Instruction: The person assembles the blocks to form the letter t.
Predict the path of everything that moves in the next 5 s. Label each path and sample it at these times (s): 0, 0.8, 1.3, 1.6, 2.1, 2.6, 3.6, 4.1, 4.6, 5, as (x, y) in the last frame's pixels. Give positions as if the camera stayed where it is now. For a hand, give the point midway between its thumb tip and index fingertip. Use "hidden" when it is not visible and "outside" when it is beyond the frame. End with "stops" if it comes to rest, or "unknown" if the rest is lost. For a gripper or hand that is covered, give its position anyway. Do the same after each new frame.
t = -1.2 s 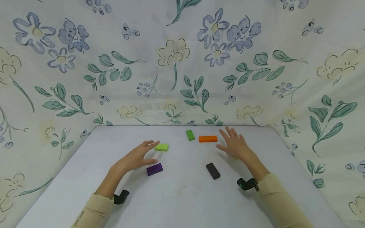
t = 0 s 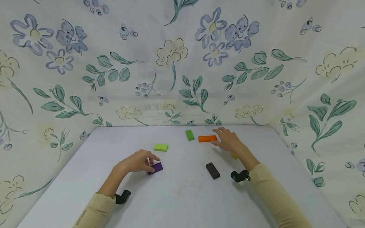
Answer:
right hand: (207, 136) (205, 136) (204, 138) (205, 138) (205, 139) (204, 139) (201, 139) stops

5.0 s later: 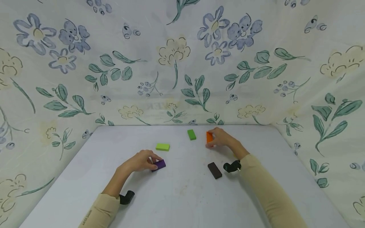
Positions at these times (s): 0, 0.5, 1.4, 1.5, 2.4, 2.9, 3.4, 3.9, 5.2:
orange block: (210, 139) (210, 140) (209, 142) (209, 142) (203, 147) (201, 149) (199, 151) (194, 152) (188, 156)
right hand: (202, 139) (202, 139) (201, 141) (201, 142) (195, 147) (193, 149) (190, 151) (185, 153) (179, 157)

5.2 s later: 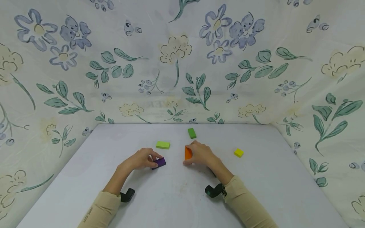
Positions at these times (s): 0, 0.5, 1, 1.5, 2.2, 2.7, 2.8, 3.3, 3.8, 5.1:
purple block: (159, 163) (159, 163) (159, 163) (158, 163) (159, 163) (159, 163) (159, 163) (158, 164) (159, 163) (170, 149)
left hand: (154, 163) (154, 163) (154, 163) (154, 163) (154, 163) (154, 163) (154, 164) (154, 165) (154, 164) (164, 150)

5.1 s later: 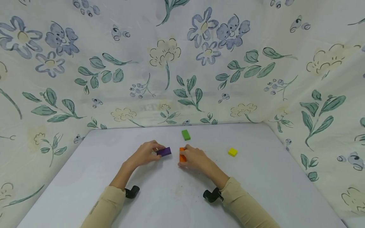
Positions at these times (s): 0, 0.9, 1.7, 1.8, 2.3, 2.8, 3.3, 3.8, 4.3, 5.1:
purple block: (164, 152) (167, 145) (173, 144) (174, 144) (176, 145) stops
left hand: (157, 153) (161, 146) (167, 145) (168, 145) (170, 145) (171, 146) stops

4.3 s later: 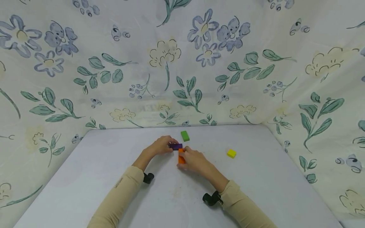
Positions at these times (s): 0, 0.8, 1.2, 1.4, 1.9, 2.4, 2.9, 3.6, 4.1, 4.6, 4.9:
left hand: (171, 147) (172, 148) (173, 153) (173, 154) (172, 155) (174, 161) stops
right hand: (172, 162) (172, 162) (172, 161) (172, 162) (173, 162) (174, 159) (175, 158) (184, 146) (184, 144) (183, 139) (182, 138)

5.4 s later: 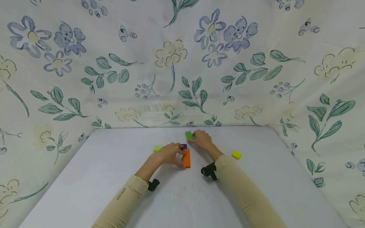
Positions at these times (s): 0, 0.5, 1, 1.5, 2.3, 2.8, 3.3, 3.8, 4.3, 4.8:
darker green block: (189, 136) (190, 136) (190, 136) (191, 136) (192, 135) (192, 137) (191, 139) (193, 141) stops
right hand: (185, 138) (186, 138) (186, 139) (187, 138) (188, 137) (189, 139) (189, 141) (190, 143) stops

